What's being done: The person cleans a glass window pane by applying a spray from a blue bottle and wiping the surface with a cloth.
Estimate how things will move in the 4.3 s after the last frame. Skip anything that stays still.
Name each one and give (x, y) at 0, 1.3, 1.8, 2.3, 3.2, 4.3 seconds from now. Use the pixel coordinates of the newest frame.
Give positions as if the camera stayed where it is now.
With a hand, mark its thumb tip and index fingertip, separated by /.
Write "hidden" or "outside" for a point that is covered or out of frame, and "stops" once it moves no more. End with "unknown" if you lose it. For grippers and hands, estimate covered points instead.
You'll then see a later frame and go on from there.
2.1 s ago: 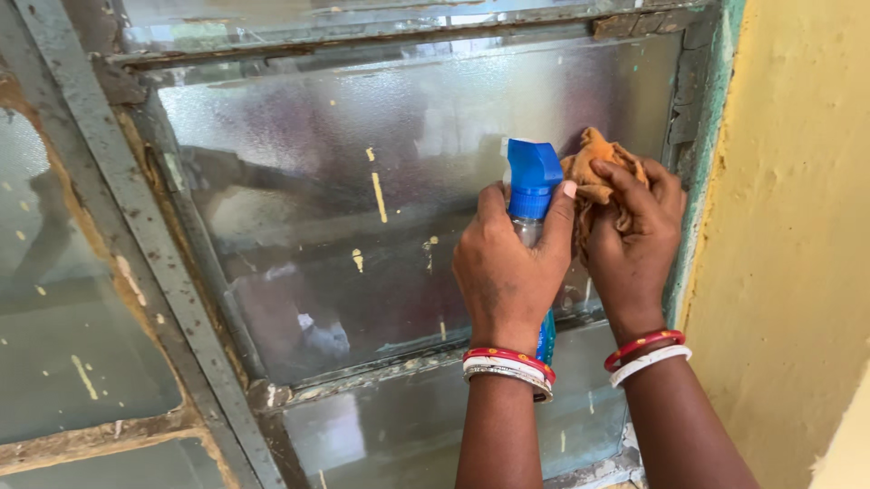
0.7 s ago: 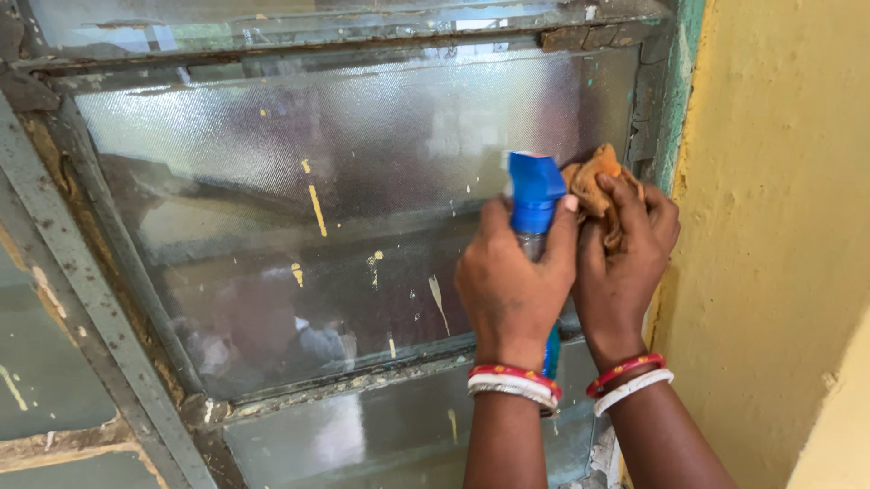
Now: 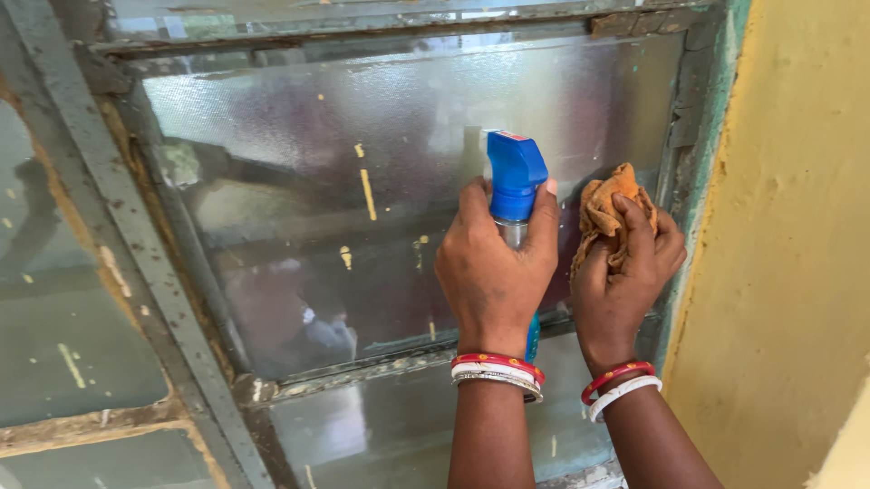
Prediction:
blue spray bottle: (513, 234) (326, 258) (268, 273) (237, 285) (287, 283) (288, 279)
orange cloth: (610, 211) (455, 225) (389, 240) (347, 257) (367, 263) hidden
left hand: (552, 183)/(501, 189) (353, 202)/(322, 216) (294, 217)/(265, 234) (263, 230)/(236, 240) (311, 229)/(283, 250) (315, 224)/(292, 247)
right hand: (607, 246)/(618, 200) (462, 266)/(453, 217) (407, 283)/(383, 236) (366, 294)/(334, 254) (377, 309)/(341, 264) (361, 325)/(334, 310)

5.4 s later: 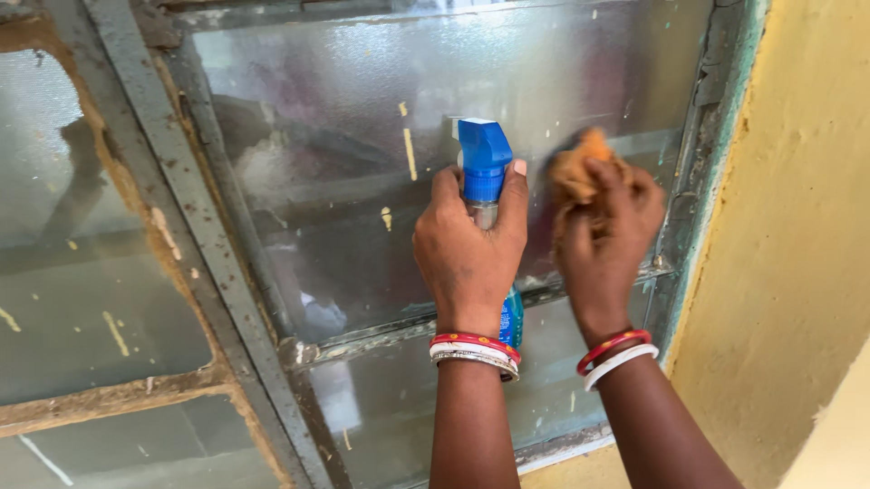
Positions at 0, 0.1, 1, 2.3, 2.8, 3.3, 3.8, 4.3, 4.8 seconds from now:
blue spray bottle: (484, 217) (496, 213) (510, 203) (306, 240) (314, 243) (402, 218) (489, 190) (528, 190) (502, 199)
orange cloth: (585, 171) (559, 167) (642, 179) (396, 194) (402, 194) (468, 131) (656, 36) (666, 123) (649, 156)
left hand: (520, 163)/(482, 187) (535, 159)/(494, 186) (548, 150)/(503, 163) (338, 179)/(296, 196) (346, 190)/(306, 207) (437, 162)/(392, 178) (527, 135)/(479, 161) (568, 141)/(514, 161) (542, 149)/(492, 166)
right hand: (587, 212)/(594, 161) (562, 216)/(555, 172) (644, 219)/(649, 173) (413, 243)/(385, 197) (425, 248)/(397, 198) (479, 181)/(459, 125) (670, 83)/(678, 11) (664, 169)/(683, 111) (647, 187)/(667, 138)

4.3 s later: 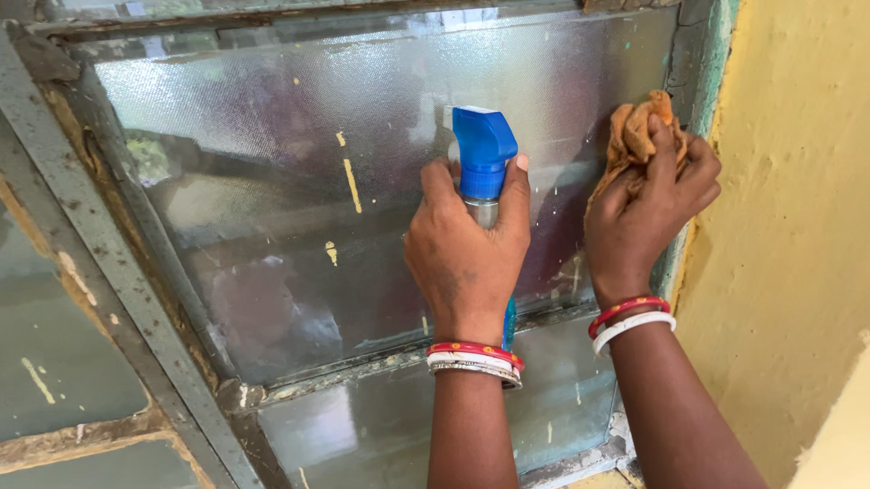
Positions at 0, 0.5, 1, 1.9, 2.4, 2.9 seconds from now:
blue spray bottle: (483, 215) (454, 225) (335, 233) (206, 259) (223, 257) (324, 244)
orange cloth: (636, 139) (621, 172) (483, 167) (269, 132) (296, 109) (503, 110)
left hand: (522, 162)/(468, 183) (493, 171)/(443, 189) (369, 176)/(327, 192) (230, 194)/(197, 206) (249, 188)/(220, 208) (354, 183)/(320, 204)
right hand: (637, 186)/(652, 126) (620, 205)/(639, 154) (489, 212)/(489, 155) (271, 184)/(256, 132) (340, 163)/(291, 107) (509, 152)/(507, 94)

